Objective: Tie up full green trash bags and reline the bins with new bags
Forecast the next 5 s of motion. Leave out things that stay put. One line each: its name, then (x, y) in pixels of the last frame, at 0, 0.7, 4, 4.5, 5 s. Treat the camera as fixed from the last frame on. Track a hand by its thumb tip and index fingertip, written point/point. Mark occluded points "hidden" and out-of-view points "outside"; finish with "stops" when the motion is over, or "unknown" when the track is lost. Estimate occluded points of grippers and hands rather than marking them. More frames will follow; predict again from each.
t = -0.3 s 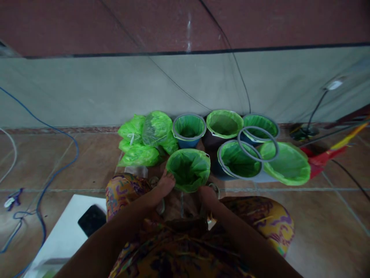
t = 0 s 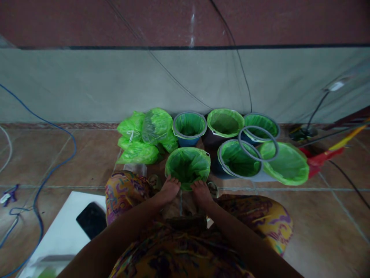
left hand: (176, 188)/(178, 188) (175, 184)/(176, 186) (191, 199)/(195, 195) (171, 183)/(173, 186) (182, 191)/(183, 193)
right hand: (195, 190)/(192, 190) (198, 189)/(196, 189) (211, 184)/(206, 179) (209, 182)/(205, 180) (195, 189)/(192, 190)

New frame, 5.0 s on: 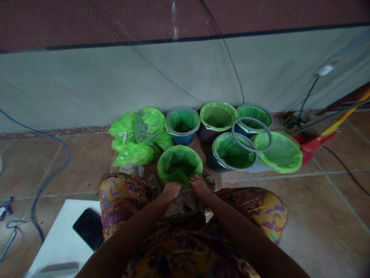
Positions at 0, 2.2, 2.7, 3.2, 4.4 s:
gray plastic bin ring: (252, 134) (255, 132) (228, 114) (180, 169) (179, 169)
left hand: (179, 190)/(180, 191) (165, 183)/(168, 177) (162, 162)/(164, 162) (157, 169)/(158, 170) (160, 171)/(159, 170)
right hand: (192, 186)/(189, 187) (248, 146)/(249, 144) (235, 134)/(237, 135) (203, 161)/(204, 164) unknown

